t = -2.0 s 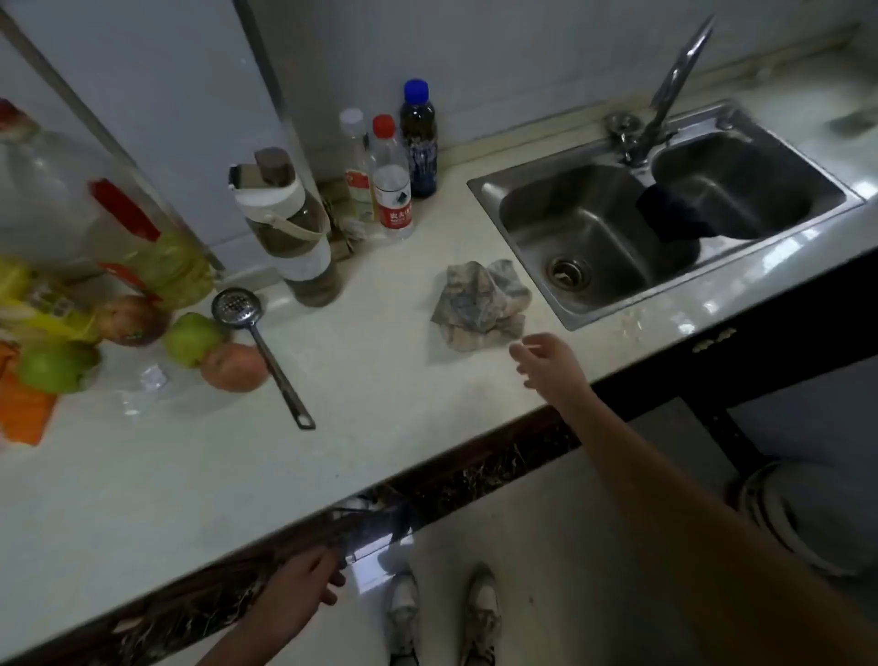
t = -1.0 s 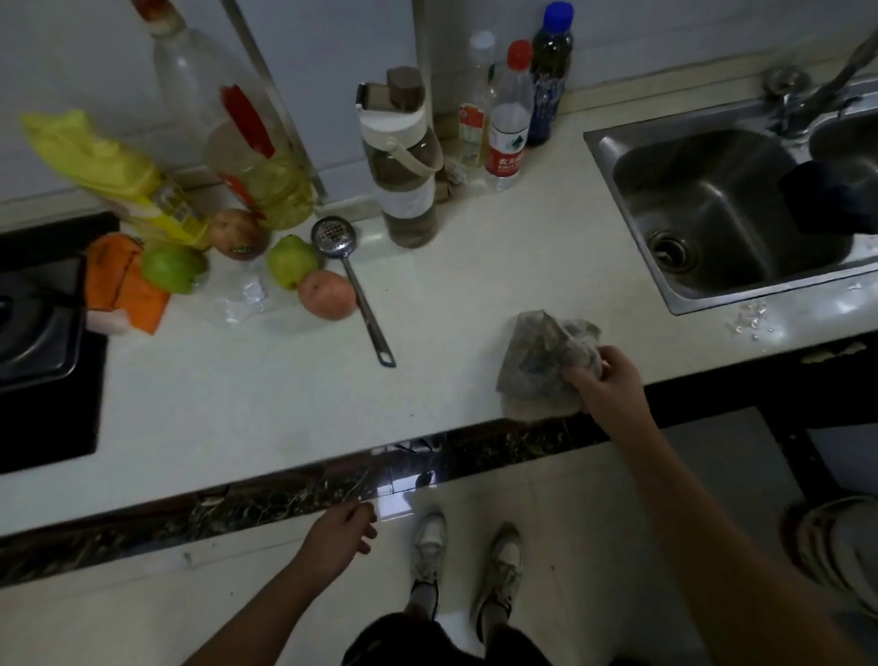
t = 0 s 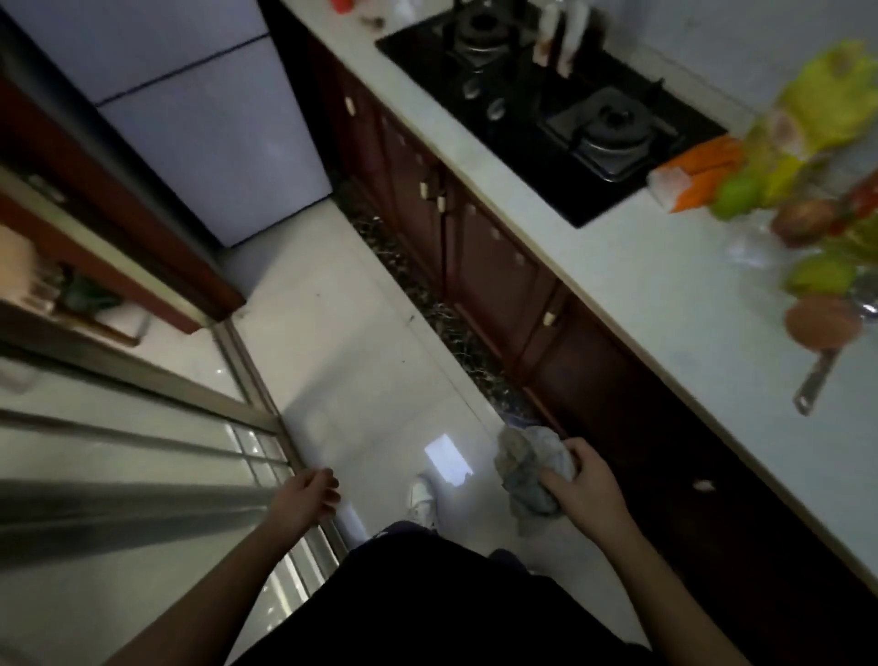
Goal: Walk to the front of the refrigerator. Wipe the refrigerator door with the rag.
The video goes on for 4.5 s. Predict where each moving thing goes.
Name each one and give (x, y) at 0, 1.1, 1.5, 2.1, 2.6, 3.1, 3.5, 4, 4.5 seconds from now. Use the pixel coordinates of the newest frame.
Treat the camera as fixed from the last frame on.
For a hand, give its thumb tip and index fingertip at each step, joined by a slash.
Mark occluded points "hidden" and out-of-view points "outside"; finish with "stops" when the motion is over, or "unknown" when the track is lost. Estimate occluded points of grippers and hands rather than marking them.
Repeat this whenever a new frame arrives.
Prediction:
crumpled gray rag: (531, 472) (278, 205) (271, 150) (236, 80) (174, 34) outside outside outside outside
left hand: (326, 476)/(335, 494) (182, 348)/(196, 353) (155, 245)/(168, 250) (133, 158)/(144, 164) (100, 107)/(113, 113) outside outside outside outside
right hand: (538, 477)/(548, 462) (285, 202)/(285, 193) (275, 150)/(274, 141) (238, 81)/(240, 75) (174, 29)/(175, 26) outside outside outside outside

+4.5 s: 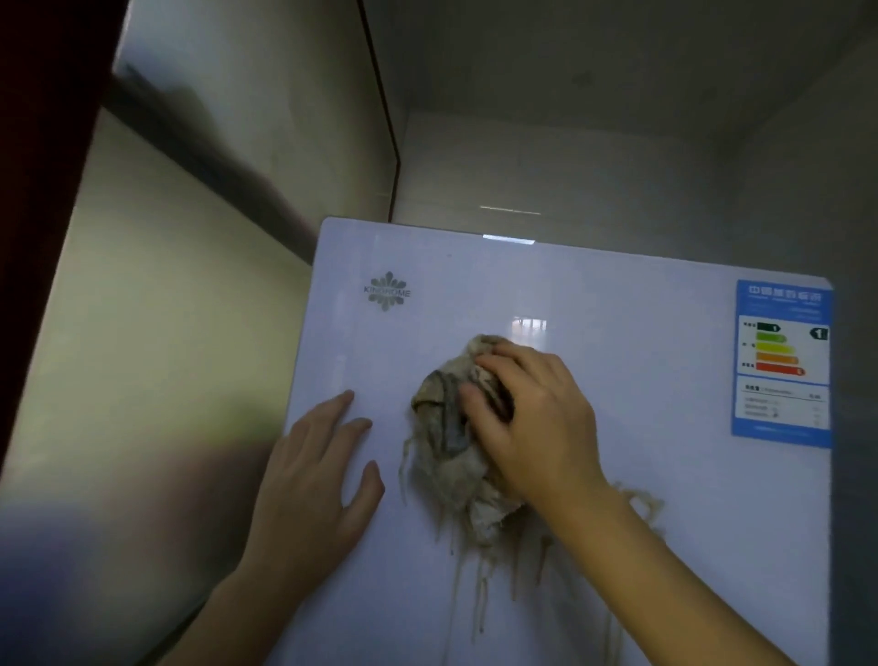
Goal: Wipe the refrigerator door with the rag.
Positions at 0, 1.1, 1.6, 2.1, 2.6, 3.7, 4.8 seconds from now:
crumpled gray rag: (462, 428) (453, 439) (446, 398) (437, 436) (432, 515) (490, 523) (536, 521)
left hand: (371, 464)/(363, 430) (348, 487)/(342, 441) (341, 506)/(333, 451) (337, 515)/(329, 462) (338, 521)/(327, 466) (364, 515)/(355, 460) (362, 514)/(354, 459)
right hand: (466, 384)/(482, 353) (430, 426)/(455, 389) (425, 387)/(443, 348) (413, 433)/(431, 386) (403, 517)/(417, 467) (466, 515)/(484, 464) (514, 501)/(545, 462)

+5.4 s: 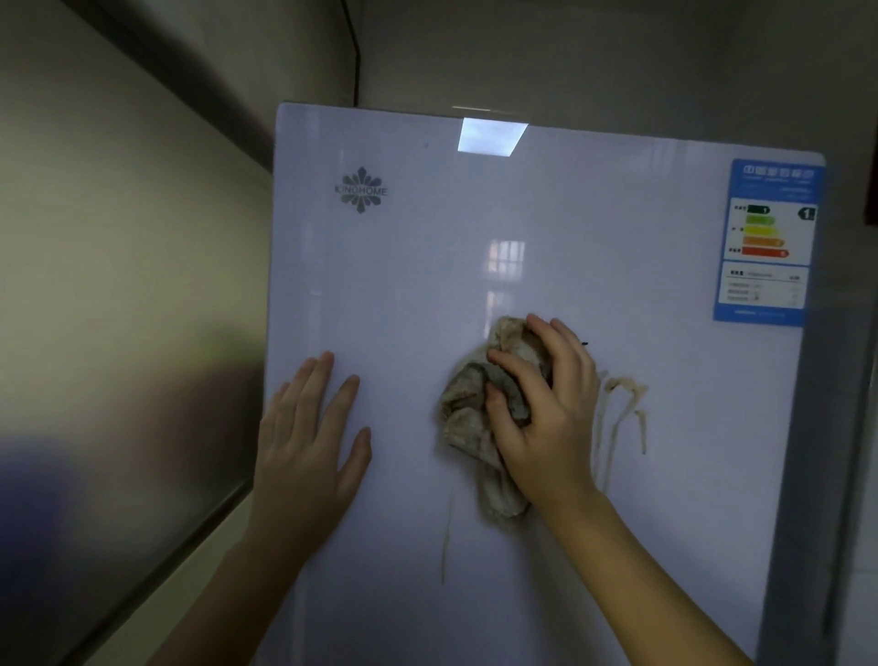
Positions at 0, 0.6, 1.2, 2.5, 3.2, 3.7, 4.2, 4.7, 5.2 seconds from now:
crumpled gray rag: (494, 408) (519, 426) (521, 447) (604, 436) (609, 432) (654, 440) (665, 442) (667, 461) (657, 477)
left hand: (359, 425)/(344, 375) (362, 428)/(345, 375) (369, 424)/(350, 371) (434, 420)/(411, 366) (435, 421)/(410, 366) stops
right hand: (498, 378)/(496, 349) (495, 402)/(509, 374) (498, 424)/(508, 395) (582, 410)/(593, 378) (590, 402)/(602, 371) (639, 412)/(650, 379) (652, 421)/(658, 381) (667, 441)/(661, 409) (645, 473)/(657, 421)

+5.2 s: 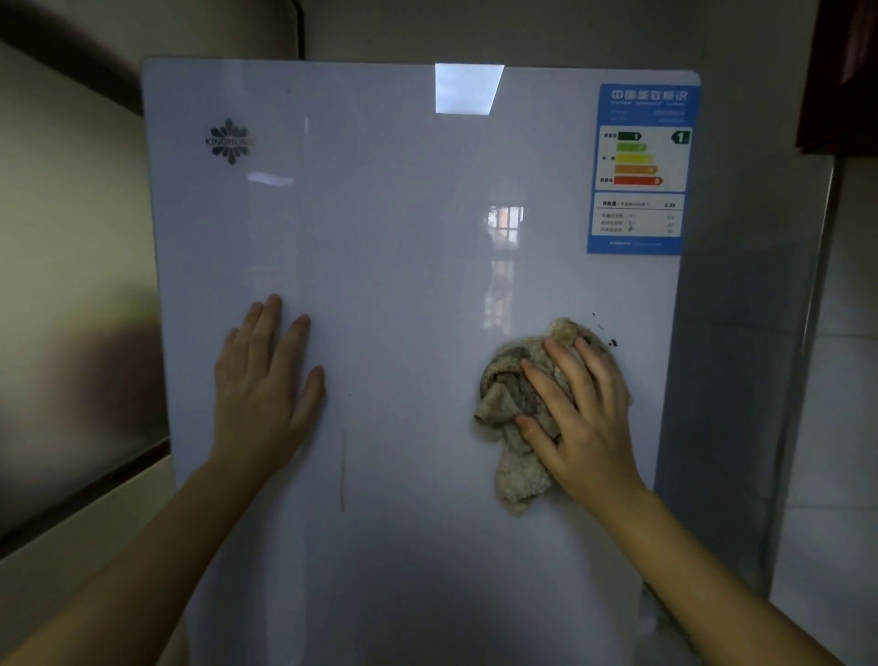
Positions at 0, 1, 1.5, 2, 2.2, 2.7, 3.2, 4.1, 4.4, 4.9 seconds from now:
crumpled gray rag: (532, 406) (585, 372) (563, 451) (457, 432) (435, 364) (388, 442) (397, 385) (352, 503) (450, 417) (498, 393)
left hand: (316, 367)/(293, 315) (316, 367)/(291, 315) (313, 369)/(292, 316) (266, 401)/(250, 353) (263, 407)/(246, 356) (260, 421)/(244, 374) (257, 441)/(241, 394) (259, 442)/(242, 393) (283, 425)/(269, 375) (310, 404)/(297, 354)
right hand: (523, 404)/(534, 355) (576, 363)/(593, 317) (553, 449)/(556, 399) (446, 432)/(448, 385) (424, 359)/(432, 312) (377, 439)/(390, 389) (395, 379)/(400, 327) (354, 496)/(341, 459) (454, 412)/(456, 359) (502, 383)/(512, 328)

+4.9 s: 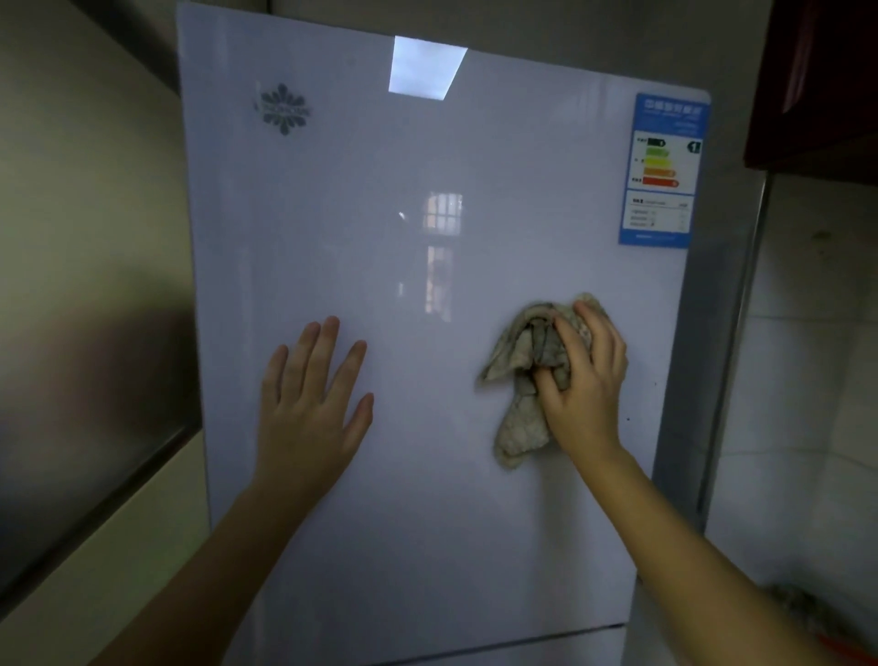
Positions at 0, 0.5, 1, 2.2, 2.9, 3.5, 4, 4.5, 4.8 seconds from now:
crumpled gray rag: (542, 371) (534, 362) (565, 395) (620, 380) (612, 445) (585, 476) (504, 377) (513, 431) (511, 423)
left hand: (363, 389)/(348, 339) (360, 392)/(347, 339) (390, 384)/(376, 334) (468, 372)/(447, 321) (462, 381)/(441, 332) (399, 440)/(377, 390) (349, 411)/(325, 362) (342, 418)/(324, 369) (340, 419)/(323, 369)
right hand: (545, 362)/(555, 311) (534, 351)/(545, 301) (563, 387)/(568, 338) (613, 379)/(637, 323) (611, 448)/(618, 394) (573, 470)/(577, 424) (494, 359)/(491, 321) (505, 413)/(510, 376) (502, 399)/(508, 363)

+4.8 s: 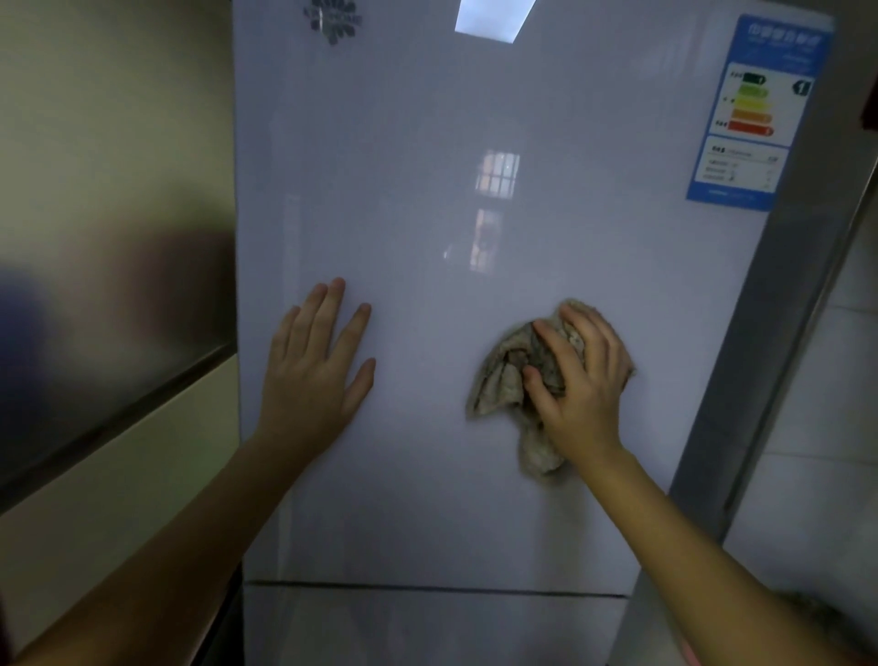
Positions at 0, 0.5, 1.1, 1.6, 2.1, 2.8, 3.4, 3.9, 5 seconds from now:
crumpled gray rag: (538, 380) (475, 384) (444, 193) (443, 205) (430, 194) (324, 61) (441, 77) (298, 66) (510, 82)
left hand: (366, 353)/(354, 301) (338, 354)/(328, 303) (329, 336)/(316, 294) (328, 266)/(309, 213) (329, 282)/(308, 229) (328, 284)/(309, 232) (326, 284)/(308, 231) (329, 271)/(310, 219) (412, 242)/(388, 191)
right hand: (531, 355)/(543, 319) (461, 370)/(463, 332) (423, 165)/(452, 137) (430, 194)/(448, 154) (413, 179)/(426, 123) (305, 35)/outside (428, 51)/outside (273, 56)/outside (499, 57)/outside

